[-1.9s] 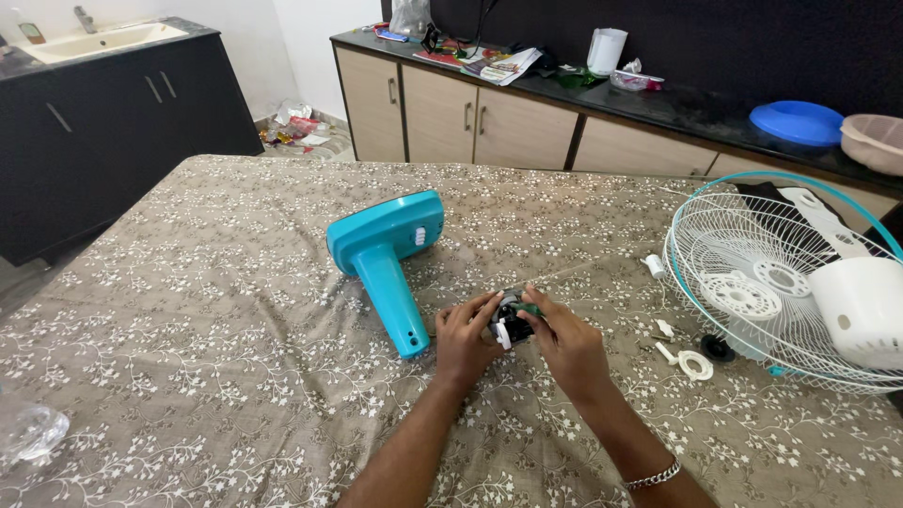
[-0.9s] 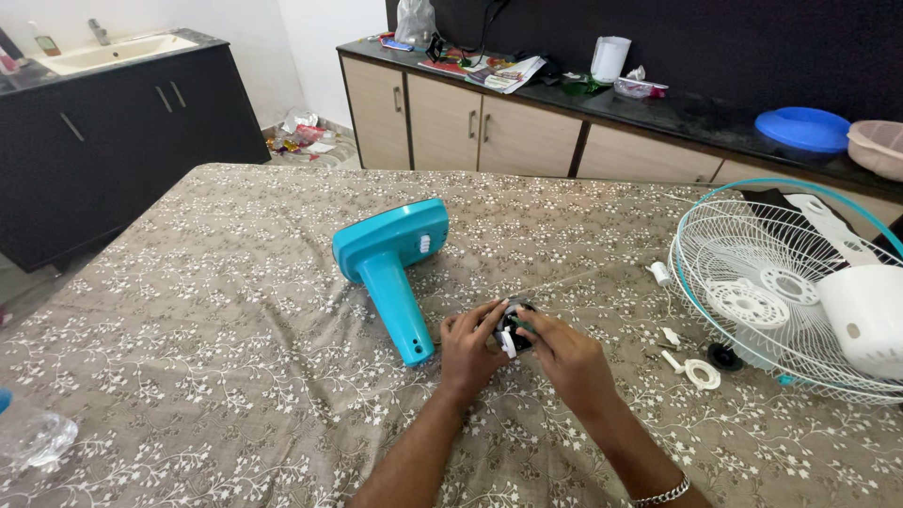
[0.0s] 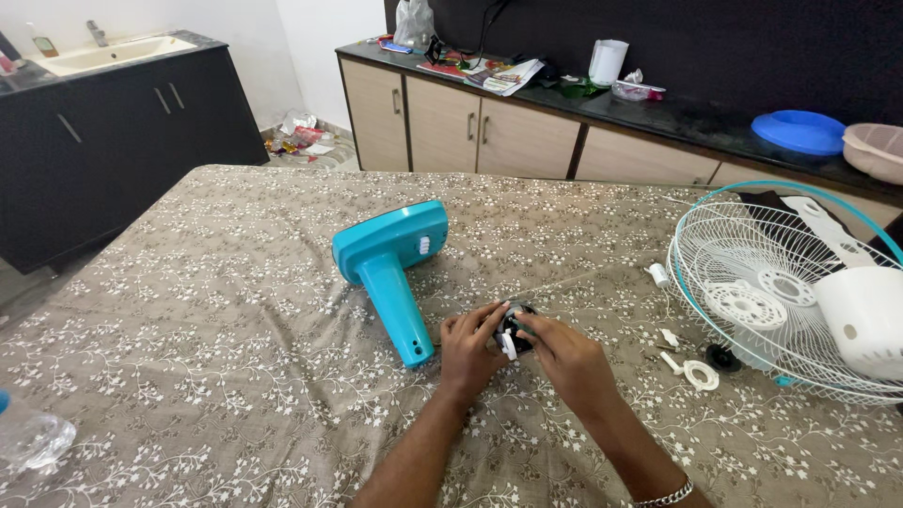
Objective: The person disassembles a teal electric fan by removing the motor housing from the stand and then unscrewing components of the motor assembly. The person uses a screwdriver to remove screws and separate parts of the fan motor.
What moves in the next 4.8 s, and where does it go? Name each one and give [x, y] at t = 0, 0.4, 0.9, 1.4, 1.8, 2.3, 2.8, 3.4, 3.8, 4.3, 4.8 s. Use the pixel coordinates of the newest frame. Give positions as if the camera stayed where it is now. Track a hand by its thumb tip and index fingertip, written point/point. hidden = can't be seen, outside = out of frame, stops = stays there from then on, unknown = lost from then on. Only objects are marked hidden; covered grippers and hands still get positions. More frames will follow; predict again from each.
green-handled screwdriver: [521, 323] hidden hidden hidden hidden hidden [526, 330] [521, 344] [526, 340] hidden hidden
right hand: [524, 340]/[519, 314] [517, 345]/[520, 323] [516, 342]/[504, 323] [514, 348]/[516, 349] [543, 342]/[532, 339] [566, 333]/[546, 340] [539, 342]/[534, 332] [497, 349]/[516, 332] [505, 341]/[512, 329] [509, 356]/[506, 330] [510, 360]/[505, 345]

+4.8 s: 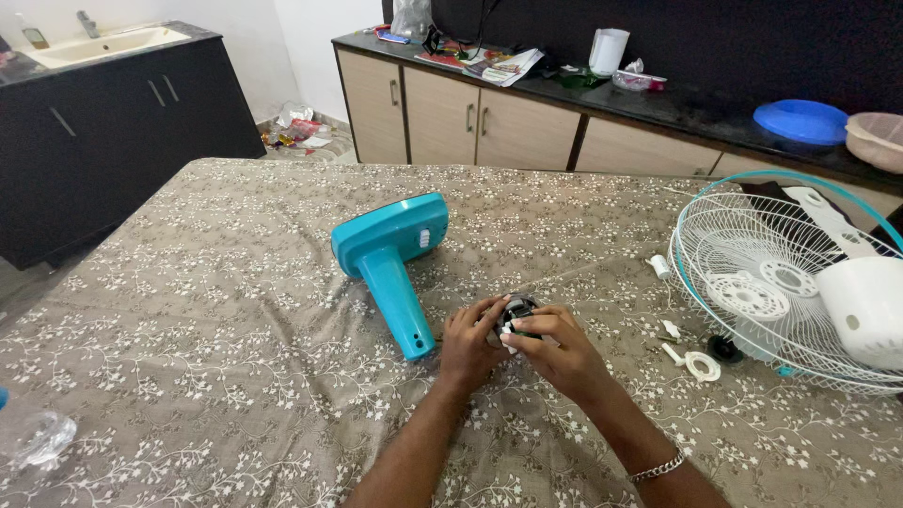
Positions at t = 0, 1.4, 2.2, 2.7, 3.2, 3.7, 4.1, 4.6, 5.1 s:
fan motor assembly: [512, 316] [519, 318] [521, 319] [518, 316] [519, 318] [520, 322] [521, 323] [519, 326] [518, 335]
green-handled screwdriver: hidden [515, 329] [522, 343] [520, 327] [517, 328] [524, 341] [526, 341] [561, 318] [534, 321]
left hand: [509, 353]/[505, 299] [505, 342]/[507, 296] [507, 346]/[507, 298] [504, 344]/[506, 298] [504, 346]/[507, 299] [505, 345]/[508, 298] [509, 348]/[508, 299] [507, 354]/[510, 302] [511, 356]/[524, 308]
right hand: [511, 352]/[506, 336] [515, 367]/[513, 357] [509, 371]/[513, 359] [513, 365]/[511, 355] [519, 363]/[515, 357] [512, 366]/[511, 359] [514, 367]/[513, 353] [542, 321]/[544, 307] [528, 330]/[542, 318]

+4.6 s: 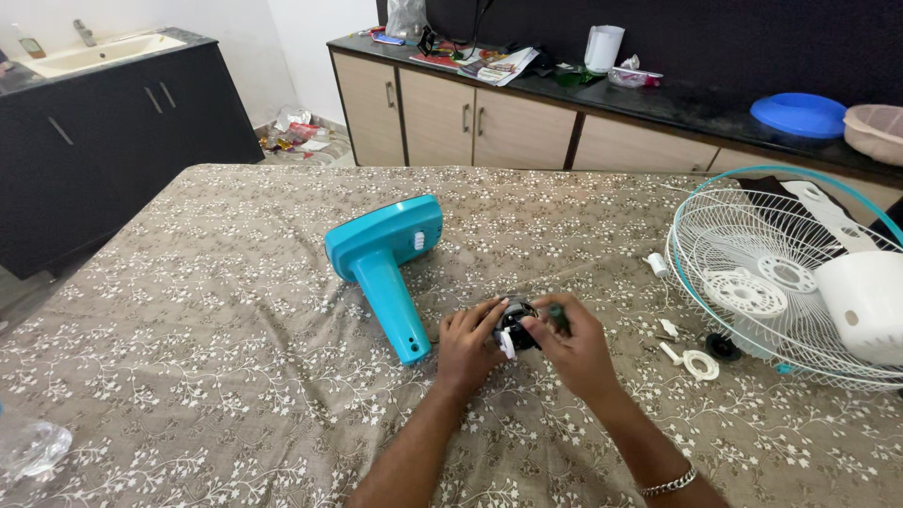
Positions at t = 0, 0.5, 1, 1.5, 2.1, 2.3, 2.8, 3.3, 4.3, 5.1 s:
green-handled screwdriver: [556, 317] [529, 321] [526, 327] [525, 332] [535, 326] [529, 327] [527, 325] [534, 319] [528, 333] [530, 322]
left hand: [504, 355]/[505, 303] [508, 357]/[518, 308] [505, 355]/[519, 315] [510, 354]/[521, 316] [507, 353]/[519, 310] [509, 354]/[519, 310] [509, 356]/[521, 311] [508, 351]/[517, 306] [508, 351]/[508, 303] [509, 354]/[509, 305]
right hand: [537, 321]/[539, 306] [523, 331]/[537, 318] [524, 337]/[528, 319] [531, 341]/[536, 324] [526, 334]/[545, 322] [529, 336]/[539, 317] [527, 333]/[537, 314] [522, 330]/[541, 317] [507, 353]/[521, 321] [509, 332]/[523, 312]

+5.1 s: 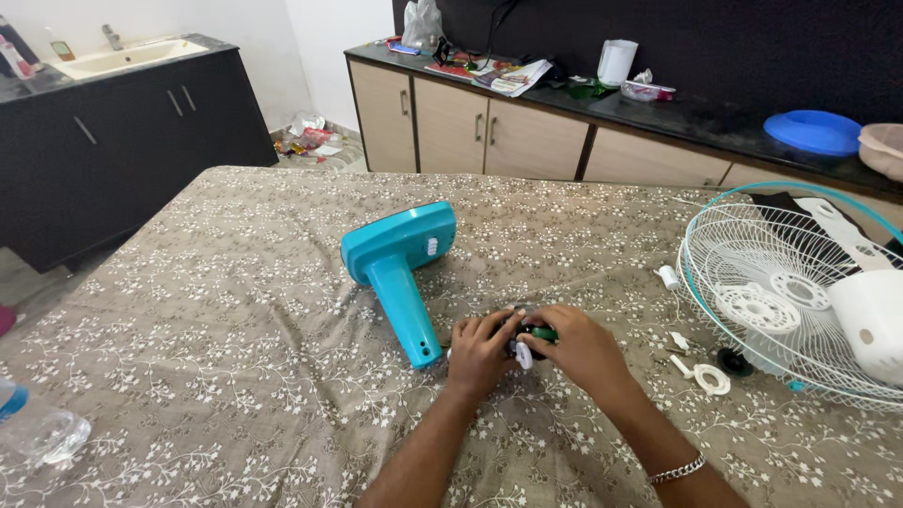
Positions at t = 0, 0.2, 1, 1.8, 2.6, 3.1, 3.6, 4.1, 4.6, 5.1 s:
left hand: [519, 365]/[521, 315] [520, 366]/[529, 320] [518, 361]/[526, 330] [518, 362]/[530, 323] [521, 358]/[525, 335] [522, 357]/[529, 334] [520, 362]/[528, 329] stops
right hand: [521, 342]/[535, 323] [528, 345]/[537, 325] [539, 353]/[537, 331] [533, 342]/[546, 331] [549, 337]/[550, 340] [552, 350]/[546, 334] [545, 350]/[538, 331] [540, 351]/[544, 333] [543, 350]/[534, 333] [541, 362]/[530, 337]

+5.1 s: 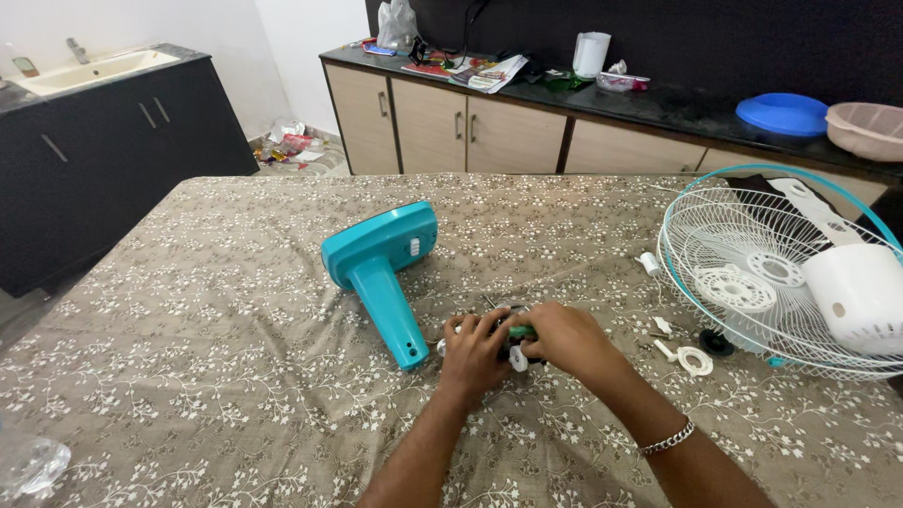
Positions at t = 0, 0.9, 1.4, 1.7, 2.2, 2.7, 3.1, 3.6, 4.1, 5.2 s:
fan motor assembly: [509, 341] [518, 344] [521, 341] [518, 335] [505, 331] [511, 340] [508, 337] [504, 338] [500, 338] [494, 321]
green-handled screwdriver: [519, 332] [572, 346] [665, 333] [661, 343] [570, 341] [555, 342] [553, 344] [543, 351] [600, 317] [616, 334]
left hand: [513, 360]/[513, 319] [519, 363]/[518, 316] [510, 364]/[517, 316] [511, 359]/[509, 311] [508, 363]/[494, 304] [510, 368]/[506, 312] [507, 369]/[506, 312] [503, 377]/[504, 309] [500, 375]/[506, 314] [492, 349]/[484, 307]
right hand: [526, 354]/[515, 330] [552, 347]/[552, 338] [650, 338]/[657, 330] [650, 346]/[658, 340] [550, 340]/[550, 328] [536, 336]/[535, 345] [532, 344]/[535, 342] [523, 346]/[524, 348] [596, 318]/[596, 295] [597, 334]/[607, 322]

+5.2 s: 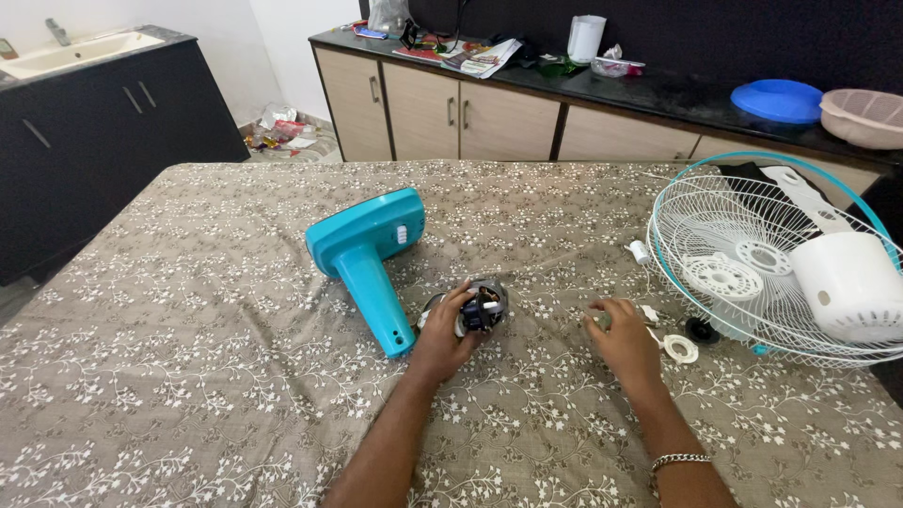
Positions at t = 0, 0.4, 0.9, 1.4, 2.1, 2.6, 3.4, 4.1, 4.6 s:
green-handled screwdriver: [604, 320] [608, 324] [581, 305] [517, 340] [513, 355] [501, 367] [506, 361] [500, 362] [492, 343]
left hand: [480, 336]/[472, 294] [483, 340]/[483, 299] [486, 341]/[497, 301] [458, 320]/[477, 288] [466, 336]/[478, 297] [464, 335]/[477, 301] stops
right hand: [585, 320]/[595, 309] [596, 324]/[606, 311] [577, 321]/[582, 309] [502, 344]/[510, 342] [508, 346]/[491, 357] [500, 353]/[474, 357] [504, 348]/[479, 353] [499, 349]/[476, 357] [500, 347]/[489, 347]

